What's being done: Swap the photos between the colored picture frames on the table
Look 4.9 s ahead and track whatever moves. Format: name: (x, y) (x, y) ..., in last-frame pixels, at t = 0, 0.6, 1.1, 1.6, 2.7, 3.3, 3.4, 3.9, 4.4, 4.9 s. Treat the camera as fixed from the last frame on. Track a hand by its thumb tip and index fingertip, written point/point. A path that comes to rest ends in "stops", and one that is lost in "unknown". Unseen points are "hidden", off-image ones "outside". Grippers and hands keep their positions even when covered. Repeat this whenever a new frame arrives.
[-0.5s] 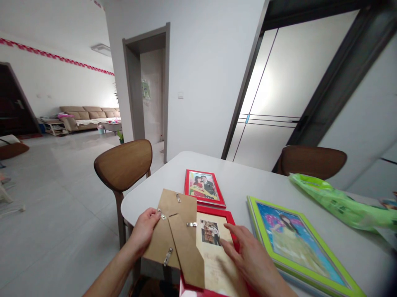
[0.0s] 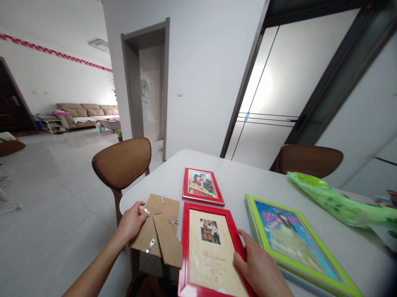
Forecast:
red picture frame: (213, 250) (224, 248) (214, 240) (216, 240) (211, 245) stops
purple wedding photo with cream insert: (212, 250) (222, 245) (213, 236) (213, 237) (175, 234) (181, 218) (182, 216) (208, 230) (215, 242) (212, 243)
left hand: (146, 212)/(147, 206) outside/(226, 248) (218, 273)/(223, 238) (240, 290)/(232, 239) (153, 250)/(155, 231) (175, 261)/(190, 223) (179, 253)/(193, 221) (196, 236)/(192, 215) (195, 273)/(194, 238) (175, 282)/(182, 238)
right hand: (239, 249)/(237, 229) (246, 238)/(249, 221) (233, 226)/(241, 210) (238, 227)/(240, 211) (219, 238)/(217, 224) (192, 213)/(189, 210) (194, 207)/(190, 204) (224, 223)/(219, 214) (225, 224)/(216, 215) (222, 225)/(224, 223)

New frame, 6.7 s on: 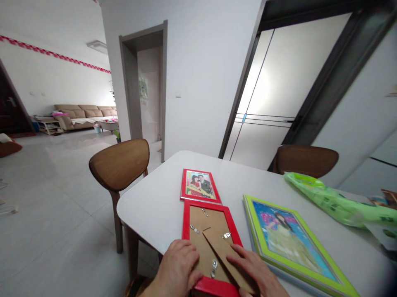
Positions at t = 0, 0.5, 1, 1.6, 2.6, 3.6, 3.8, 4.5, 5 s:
left hand: (200, 276)/(203, 265) outside/(203, 269) outside/(202, 271) outside/(202, 257) outside/(199, 273) outside/(210, 276) outside/(207, 279) outside/(211, 280) outside/(211, 283)
right hand: (242, 287)/(227, 260) (228, 242)/(223, 235) (222, 266)/(212, 251) (212, 269)/(201, 254) (206, 208)/(206, 213) (226, 290)/(210, 289) outside/(207, 290) outside/(210, 290) (250, 280)/(240, 254)

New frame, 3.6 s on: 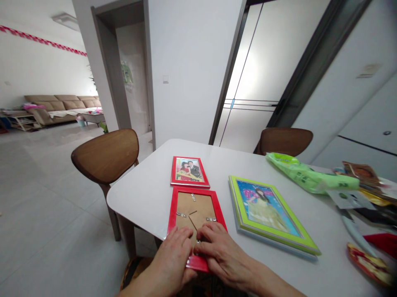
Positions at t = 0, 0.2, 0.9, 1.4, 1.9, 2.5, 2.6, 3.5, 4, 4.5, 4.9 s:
red picture frame: (195, 220) (194, 221) (195, 220) (197, 222) (212, 195) (263, 196) (263, 199) (268, 203) stops
purple wedding photo with cream insert: hidden hidden hidden hidden (221, 195) (265, 195) (265, 198) (268, 203) stops
red picture frame: (189, 171) (189, 171) (189, 171) (189, 171) (189, 171) (189, 171) (189, 171) (193, 182) (193, 223) (180, 204) (181, 215)
couple photo with white backing sheet: (189, 170) (189, 170) (189, 170) (189, 170) (189, 170) (189, 170) (189, 170) (190, 183) (192, 221) hidden hidden
brown backing board with stand: hidden hidden hidden hidden hidden hidden hidden hidden hidden (181, 202) (182, 214)
left hand: (194, 274)/(197, 248) (191, 272)/(194, 251) (193, 271)/(198, 251) (193, 266)/(197, 253) (246, 231)/(224, 206) (262, 215)/(253, 201) (259, 215)/(254, 203) (191, 210)/(191, 197) (199, 264)/(202, 242) (175, 227)/(169, 217) (169, 240)/(171, 238)
right hand: (210, 258)/(197, 259) (203, 272)/(193, 260) (207, 268)/(196, 259) (230, 246)/(222, 227) (248, 223)/(242, 204) (299, 204)/(297, 197) (301, 203)/(299, 200) (208, 202)/(212, 189) (220, 215)/(221, 202) (183, 247)/(182, 216) (197, 252)/(185, 237)

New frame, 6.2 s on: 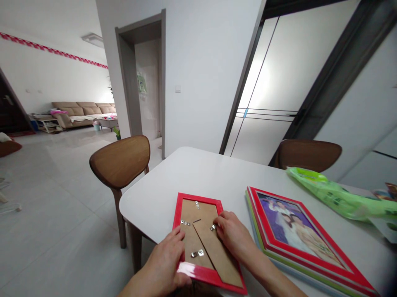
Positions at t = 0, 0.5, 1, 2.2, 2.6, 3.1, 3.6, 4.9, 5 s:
red picture frame: (203, 236) (203, 234) (206, 236) (208, 235) (211, 233) (216, 234) (212, 235) stops
couple photo with white backing sheet: hidden hidden hidden hidden (211, 232) (203, 217) (176, 223) (214, 232) (217, 234)
brown backing board with stand: (203, 233) (203, 233) (203, 233) (162, 216) (158, 219) (149, 219) stops
left hand: (188, 287)/(186, 263) (189, 285)/(187, 263) (191, 287)/(190, 262) (152, 213)/(153, 213) (147, 217)/(145, 205) (207, 247)/(216, 223) (158, 233)/(159, 219) (187, 233)/(183, 212) (189, 245)/(188, 222)
right hand: (218, 225)/(213, 228) (185, 215)/(185, 219) (200, 206)/(199, 204) (230, 232)/(229, 218) (233, 227)/(235, 208) (228, 221)/(234, 206) (231, 227)/(230, 214) (226, 220)/(219, 207) (230, 221)/(221, 208)

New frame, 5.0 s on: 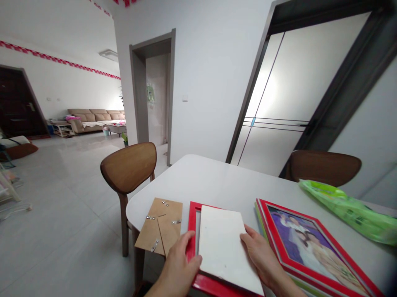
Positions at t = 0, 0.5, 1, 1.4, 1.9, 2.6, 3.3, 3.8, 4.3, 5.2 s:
red picture frame: (220, 247) (220, 247) (220, 247) (220, 247) (220, 247) (217, 243) (214, 240) (215, 240) (214, 243) (214, 249)
brown backing board with stand: (161, 226) (161, 226) (167, 223) (205, 238) (219, 239) (217, 240) (214, 241) stops
left hand: (196, 256)/(195, 232) (197, 284)/(203, 253) (147, 244)/(154, 226) (191, 266)/(196, 246) (208, 277)/(207, 262) outside/(208, 268) outside/(204, 271) (207, 295)/(202, 271) (209, 296)/(202, 270) outside/(202, 276)
right hand: (239, 235)/(229, 219) (231, 230)/(229, 225) (168, 249)/(170, 229) (225, 266)/(218, 247) (234, 270)/(228, 253) (231, 254)/(229, 239) (225, 292)/(211, 274) (220, 282)/(210, 281) (197, 231)/(194, 233) (204, 218)/(204, 222)

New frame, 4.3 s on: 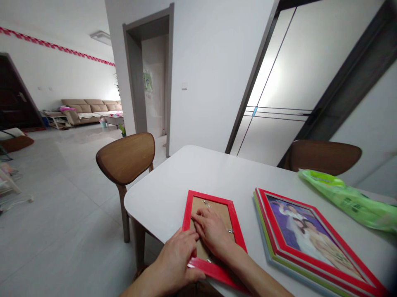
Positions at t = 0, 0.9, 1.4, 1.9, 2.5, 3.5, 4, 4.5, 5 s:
red picture frame: (306, 232) (306, 232) (306, 232) (306, 232) (306, 232) (207, 183) (217, 187) stops
red picture frame: (212, 232) (212, 238) (214, 237) (256, 218) (332, 232) (207, 172) (212, 174) stops
couple photo with white backing sheet: hidden hidden hidden hidden (336, 232) (208, 170) (215, 172) stops
brown backing board with stand: (211, 230) (211, 230) (211, 230) (244, 213) hidden hidden hidden hidden hidden
green picture frame with photo: (309, 275) (309, 275) (309, 275) (309, 275) (309, 275) (207, 194) (216, 199) (216, 199) hidden
pale blue picture frame: (306, 281) (306, 281) (306, 281) (306, 281) (306, 281) (207, 199) (216, 203) (216, 203) hidden
left hand: (206, 281)/(200, 258) (204, 289)/(199, 263) (209, 290)/(209, 260) (255, 253)/(242, 234) (305, 251)/(296, 227) (194, 185)/(192, 181) (213, 169)/(198, 148) (218, 164)/(220, 169) (193, 166)/(208, 194)
right hand: (195, 220)/(192, 223) (202, 208)/(202, 212) (214, 200)/(212, 203) (243, 225)/(230, 210) (356, 235)/(347, 222) (223, 182)/(217, 177) (229, 175)/(243, 150) (237, 174)/(227, 174) (225, 172)/(220, 197)

